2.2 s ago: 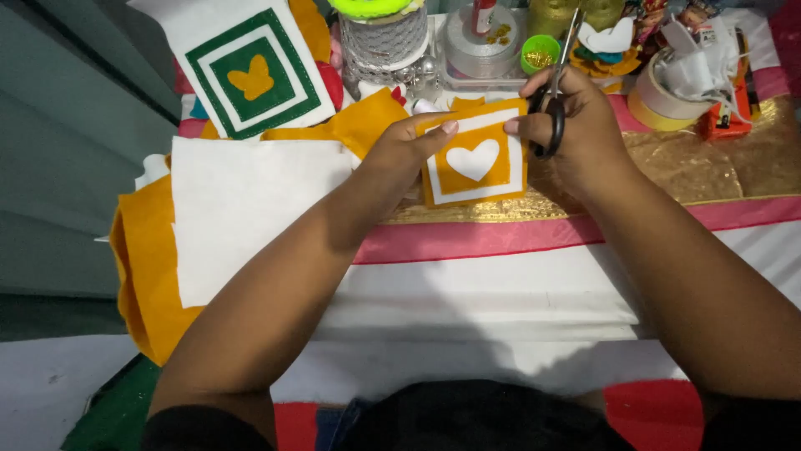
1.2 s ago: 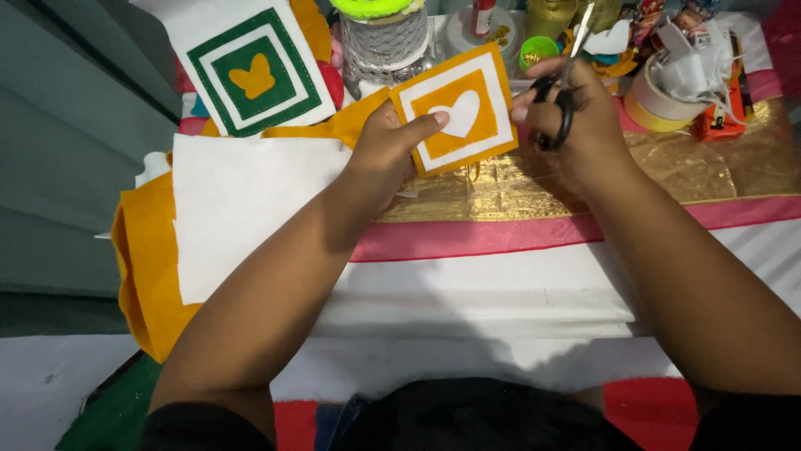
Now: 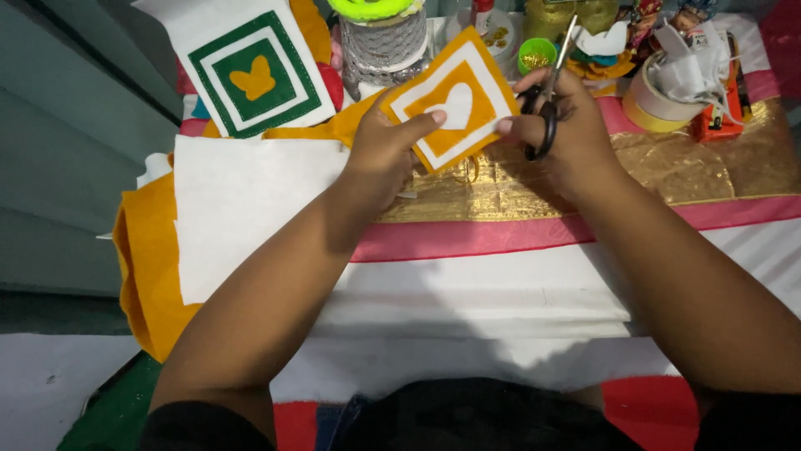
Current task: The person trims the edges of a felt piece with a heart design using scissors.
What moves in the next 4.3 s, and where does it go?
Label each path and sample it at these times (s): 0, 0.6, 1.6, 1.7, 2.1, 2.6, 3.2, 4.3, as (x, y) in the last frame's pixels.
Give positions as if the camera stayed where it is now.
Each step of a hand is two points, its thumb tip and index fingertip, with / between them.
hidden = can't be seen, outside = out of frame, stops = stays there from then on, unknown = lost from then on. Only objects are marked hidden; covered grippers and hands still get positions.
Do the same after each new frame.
black-handled scissors: (549, 94) (565, 87) (582, 78) (573, 92) (501, 145) (502, 141) (504, 147) (512, 132)
white felt square with heart design: (451, 106) (469, 155) (455, 146) (447, 133) (432, 116) (440, 124) (441, 125) (422, 109)
orange felt backing square: (451, 104) (469, 152) (456, 143) (447, 131) (432, 114) (439, 122) (441, 123) (421, 106)
left hand: (436, 119)/(435, 90) (465, 161)/(469, 149) (452, 140)/(457, 141) (444, 130)/(447, 127) (444, 110)/(435, 90) (450, 118)/(441, 102) (450, 120)/(442, 102) (418, 107)/(422, 101)
right hand: (507, 128)/(519, 92) (517, 121)/(535, 89) (543, 104)/(559, 72) (533, 104)/(551, 76) (468, 175)/(472, 148) (465, 169)/(475, 150) (458, 167)/(475, 150) (486, 156)/(496, 148)

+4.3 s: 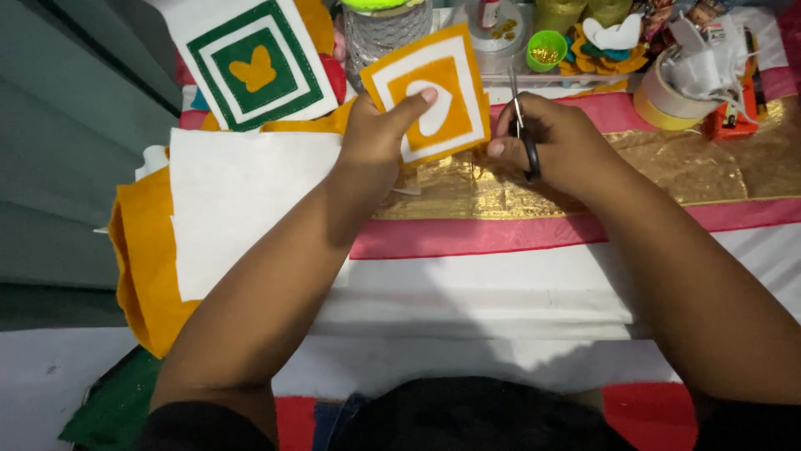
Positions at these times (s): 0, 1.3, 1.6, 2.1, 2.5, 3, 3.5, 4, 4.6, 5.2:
black-handled scissors: (521, 125) (492, 150) (493, 149) (496, 149) (497, 147) (498, 147) (501, 143) stops
white felt square with heart design: (428, 100) (410, 83) (412, 83) (416, 82) (422, 89) (423, 88) (421, 90) (431, 97) stops
orange felt backing square: (427, 98) (410, 82) (412, 80) (416, 79) (422, 86) (423, 85) (421, 87) (431, 94) stops
left hand: (424, 98)/(428, 92) (408, 81)/(402, 70) (408, 79)/(404, 71) (410, 78)/(406, 63) (422, 81)/(406, 69) (423, 78)/(408, 71) (421, 80)/(406, 75) (432, 89)/(415, 84) (429, 88)/(415, 83) (434, 89)/(421, 80)
right hand: (493, 150)/(503, 142) (470, 182)/(484, 171) (476, 177)/(485, 169) (479, 176)/(486, 168) (469, 178)/(480, 158) (468, 176)/(479, 159) (468, 173)/(480, 158) (464, 169)/(480, 153) (472, 167)/(485, 151) (471, 170)/(484, 154)

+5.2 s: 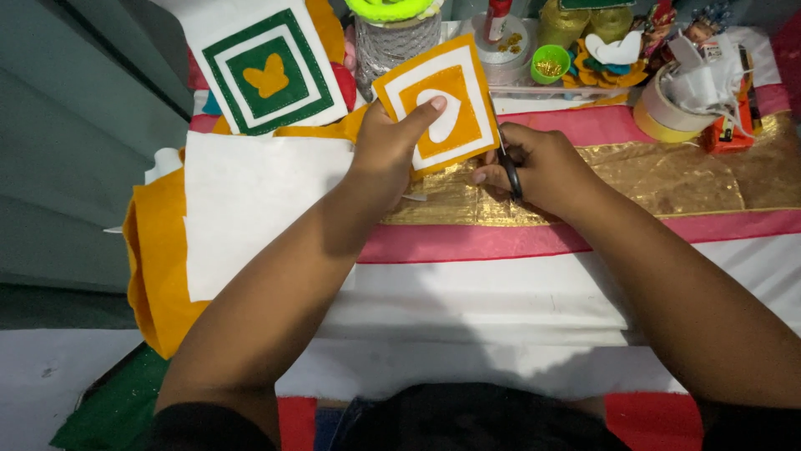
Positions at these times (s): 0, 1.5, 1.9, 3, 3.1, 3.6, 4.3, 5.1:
black-handled scissors: (503, 150) (507, 153) (507, 152) (511, 151) (509, 151) (517, 135) (517, 149) (517, 147)
white felt square with heart design: (438, 109) (447, 121) (446, 121) (451, 125) (450, 127) (447, 124) (455, 132) (454, 132)
orange felt backing square: (438, 106) (447, 119) (446, 118) (451, 122) (450, 124) (447, 121) (455, 130) (454, 129)
left hand: (440, 102)/(426, 93) (446, 116)/(431, 103) (449, 114)/(432, 102) (456, 119)/(438, 109) (452, 118)/(435, 110) (450, 116)/(432, 106) (462, 126)/(450, 114) (463, 124)/(451, 113)
right hand: (474, 180)/(487, 164) (467, 173)/(483, 155) (465, 174)/(481, 159) (468, 165)/(482, 152) (469, 168)/(482, 153) (474, 155)/(491, 147) (478, 167)/(487, 156) (482, 166)/(485, 153)

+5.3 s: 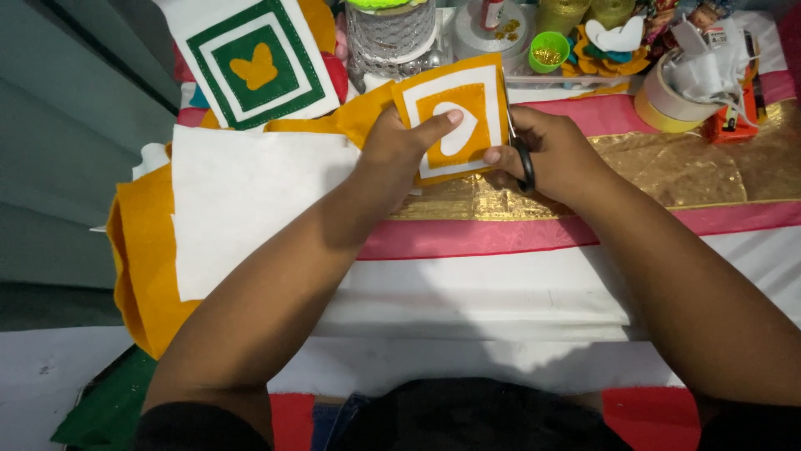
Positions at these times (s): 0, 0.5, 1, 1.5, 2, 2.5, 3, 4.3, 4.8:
black-handled scissors: (516, 138) (511, 139) (517, 123) (518, 139) (553, 94) (537, 106) (541, 105) (499, 148) (499, 148)
white felt square with heart design: (452, 123) (449, 122) (447, 122) (456, 130) (461, 136) (440, 110) (425, 90) (415, 83) (414, 83)
orange felt backing square: (452, 120) (449, 120) (447, 119) (456, 127) (461, 133) (440, 109) (425, 89) (415, 82) (414, 82)
left hand: (463, 113)/(446, 104) (456, 112)/(442, 104) (457, 110)/(442, 100) (461, 126)/(453, 108) (451, 124)/(465, 127) (445, 112)/(450, 94) (425, 98)/(425, 80) (418, 90)/(409, 69) (418, 91)/(408, 69)
right hand: (477, 157)/(481, 141) (472, 158)/(481, 143) (483, 142)/(497, 135) (469, 163)/(485, 142) (518, 112)/(521, 95) (505, 136)/(508, 113) (504, 129)/(512, 111) (473, 175)/(485, 172) (473, 175)/(486, 171)

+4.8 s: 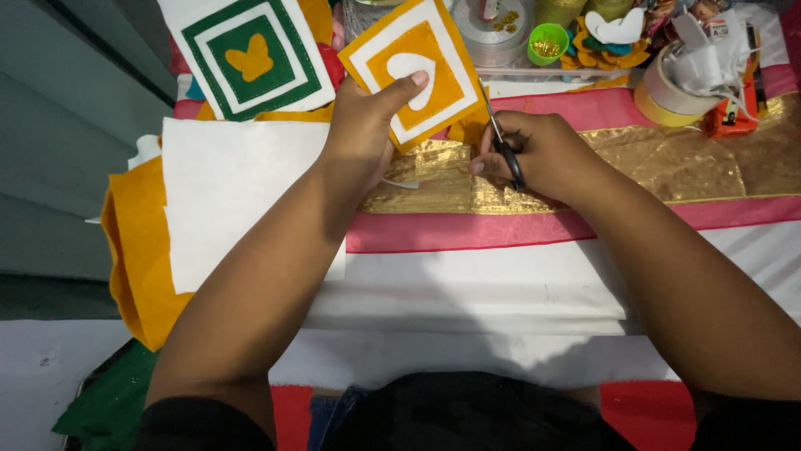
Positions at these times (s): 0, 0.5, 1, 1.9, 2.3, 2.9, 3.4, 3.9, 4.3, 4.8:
black-handled scissors: (499, 140) (502, 139) (499, 140) (514, 130) (540, 125) (527, 140) (528, 155) stops
white felt square with heart design: (413, 74) (413, 75) (415, 78) (424, 92) (435, 101) (448, 117) (468, 146) (475, 143) (470, 140) (472, 91)
orange felt backing square: (413, 73) (412, 74) (414, 77) (423, 90) (431, 101) (442, 116) (462, 145) (471, 141) (468, 138) (469, 86)
left hand: (417, 82)/(407, 60) (416, 80)/(409, 59) (418, 84)/(412, 66) (430, 102)/(419, 81) (441, 111)/(436, 98) (444, 120)/(439, 107) (461, 145)/(471, 138) (464, 144)/(467, 134) (448, 103)/(460, 100) (451, 114)/(451, 100)
right hand: (473, 168)/(486, 164) (478, 162)/(485, 160) (477, 169)/(487, 165) (483, 148)/(499, 133) (568, 142)/(553, 104) (550, 170)/(556, 86) (512, 121)/(512, 124) (514, 112)/(510, 113) (507, 117)/(510, 106) (521, 99)/(525, 84)

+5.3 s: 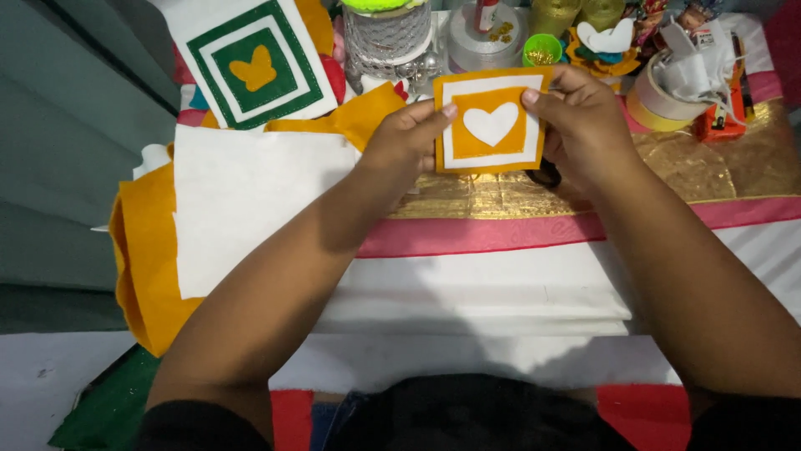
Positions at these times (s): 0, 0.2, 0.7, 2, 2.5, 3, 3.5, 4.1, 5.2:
black-handled scissors: (543, 172) (543, 172) (543, 172) (543, 172) (543, 172) (529, 146) (497, 131) (469, 148) (473, 143)
white felt square with heart design: (491, 121) (487, 123) (481, 142) (563, 56) (474, 138) (435, 112) (400, 77) (409, 81) (407, 80)
orange felt backing square: (491, 120) (487, 120) (481, 140) (468, 152) (447, 158) stops
left hand: (451, 113)/(464, 117) (444, 109)/(460, 111) (444, 117)/(460, 105) (430, 118)/(437, 121) (459, 153)/(469, 146) (431, 107)/(428, 94) (390, 75)/(383, 61) (398, 76)/(398, 66) (415, 90)/(398, 64)
right hand: (532, 99)/(528, 85) (536, 103)/(529, 67) (515, 116)/(516, 107) (617, 50)/(636, 33) (520, 117)/(513, 97) (547, 171)/(538, 136) (499, 145)/(499, 118) (470, 160)/(471, 136) (473, 161)/(476, 129)

